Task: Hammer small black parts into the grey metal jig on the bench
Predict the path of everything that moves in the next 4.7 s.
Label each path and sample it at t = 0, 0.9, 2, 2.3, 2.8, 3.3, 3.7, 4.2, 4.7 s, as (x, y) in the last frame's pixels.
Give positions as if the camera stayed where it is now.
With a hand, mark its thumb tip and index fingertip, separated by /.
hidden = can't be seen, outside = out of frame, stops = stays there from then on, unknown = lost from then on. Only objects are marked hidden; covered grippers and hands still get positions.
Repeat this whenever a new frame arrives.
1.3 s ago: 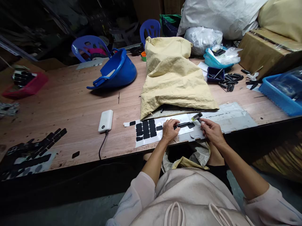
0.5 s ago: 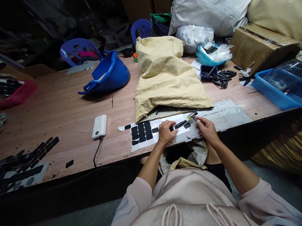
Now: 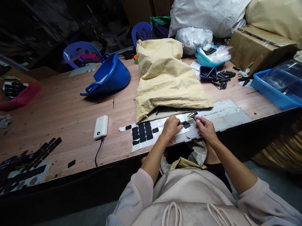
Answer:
small hammer with black handle: (195, 120) (195, 120) (190, 123) (190, 123) (200, 119) (186, 125) (186, 125) (198, 118) (202, 116)
slim black plastic part: (182, 124) (174, 126) (176, 127) (177, 127) (176, 125) (176, 128) (176, 127) (176, 127) (182, 143)
left hand: (182, 126)/(180, 126) (175, 129)/(176, 125) (176, 128)/(178, 126) (176, 128)/(178, 126) (174, 123)/(176, 126) (177, 130)/(177, 126) (177, 130)/(178, 127) (176, 130)/(177, 127) (181, 145)/(183, 142)
right hand: (195, 120)/(193, 117) (195, 122)/(193, 118) (189, 126)/(184, 119) (190, 125)/(185, 119) (199, 121)/(195, 116) (187, 126)/(181, 122) (186, 127)/(181, 123) (196, 118)/(191, 114) (199, 116)/(196, 114)

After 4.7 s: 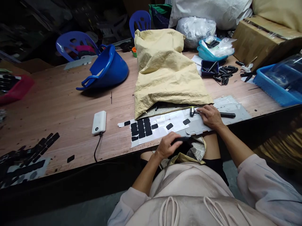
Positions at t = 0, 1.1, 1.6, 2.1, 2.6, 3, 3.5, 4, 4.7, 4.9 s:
small hammer with black handle: (203, 112) (203, 113) (203, 113) (203, 113) (192, 119) (188, 122) (191, 123) (203, 115) (190, 121) (190, 123)
left hand: (181, 141)/(182, 138) (169, 117)/(169, 118) (161, 105)/(161, 106) (175, 126)/(176, 122) (178, 126)/(178, 123) stops
right hand: (200, 112)/(196, 110) (201, 113)/(197, 110) (200, 113)/(197, 111) (201, 112)/(198, 111) (193, 121)/(188, 115) (189, 125)/(182, 117) (192, 125)/(185, 119) (203, 114)/(199, 110) (190, 123)/(184, 118) (191, 125)/(185, 119)

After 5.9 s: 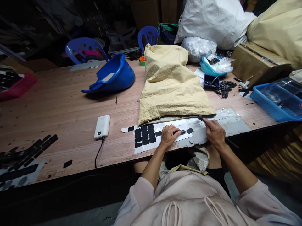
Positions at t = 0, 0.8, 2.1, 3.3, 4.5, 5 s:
small hammer with black handle: (208, 124) (205, 125) (206, 126) (206, 126) (200, 124) (204, 123)
slim black plastic part: hidden hidden hidden (177, 130) (177, 130) (186, 144)
left hand: (179, 132)/(181, 131) (185, 160)/(187, 159) (180, 105)/(180, 97) (178, 132)/(178, 129) (178, 132)/(178, 130) (186, 146)/(187, 143)
right hand: (206, 123)/(202, 118) (205, 125)/(202, 121) (205, 126)/(201, 122) (205, 125)/(201, 121) (199, 124)/(195, 120) (203, 122)/(199, 120)

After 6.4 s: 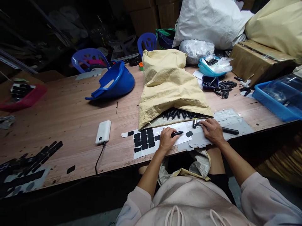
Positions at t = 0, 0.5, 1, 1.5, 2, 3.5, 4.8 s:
small hammer with black handle: (205, 126) (194, 129) (191, 131) (201, 125) stops
slim black plastic part: (177, 134) (178, 134) (178, 134) (178, 135) (186, 153) hidden hidden
left hand: (177, 136)/(177, 133) (179, 136)/(178, 134) (179, 136)/(178, 135) (179, 137)/(178, 134) (185, 153)/(184, 149) (188, 131)/(183, 115) (177, 135)/(177, 132)
right hand: (202, 124)/(199, 122) (194, 130)/(188, 125) (192, 134)/(184, 128) (200, 125)/(195, 122) (200, 126)/(196, 123) (200, 126)/(196, 124) (198, 125)/(194, 122)

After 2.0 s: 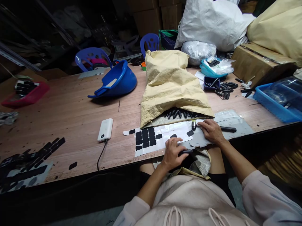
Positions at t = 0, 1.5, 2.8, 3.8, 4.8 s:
small hammer with black handle: (204, 127) (204, 127) (202, 126) (189, 133) (206, 126)
slim black plastic part: hidden hidden (178, 133) (177, 133) (189, 149)
left hand: (186, 152)/(185, 148) (190, 130)/(185, 115) (178, 135)/(178, 131) (178, 135)/(179, 132) (186, 151)/(187, 148)
right hand: (201, 126)/(197, 123) (201, 126)/(197, 124) (200, 125)/(196, 122) (189, 134)/(182, 130) (202, 125)/(199, 123)

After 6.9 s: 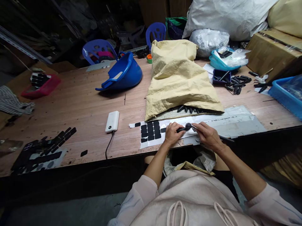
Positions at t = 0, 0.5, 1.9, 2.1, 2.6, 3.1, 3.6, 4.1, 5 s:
small hammer with black handle: (196, 129) (196, 128) (210, 122) (210, 123) (210, 122) (210, 122) (206, 123) (191, 129) (211, 122)
slim black plastic part: hidden hidden hidden hidden (179, 110) (182, 128) (183, 128) (179, 128) (182, 126)
left hand: (184, 131)/(185, 128) (184, 130)/(185, 128) (189, 154)/(189, 153) (189, 145)/(189, 143) (179, 112)/(179, 111) (180, 130)/(181, 128) stops
right hand: (197, 129)/(191, 124) (198, 130)/(189, 125) (207, 121)/(204, 120) (207, 121)/(204, 119) (207, 122)/(204, 120) (207, 122)/(205, 120) (204, 123)/(199, 118) (191, 129)/(183, 125) (207, 121)/(204, 119)

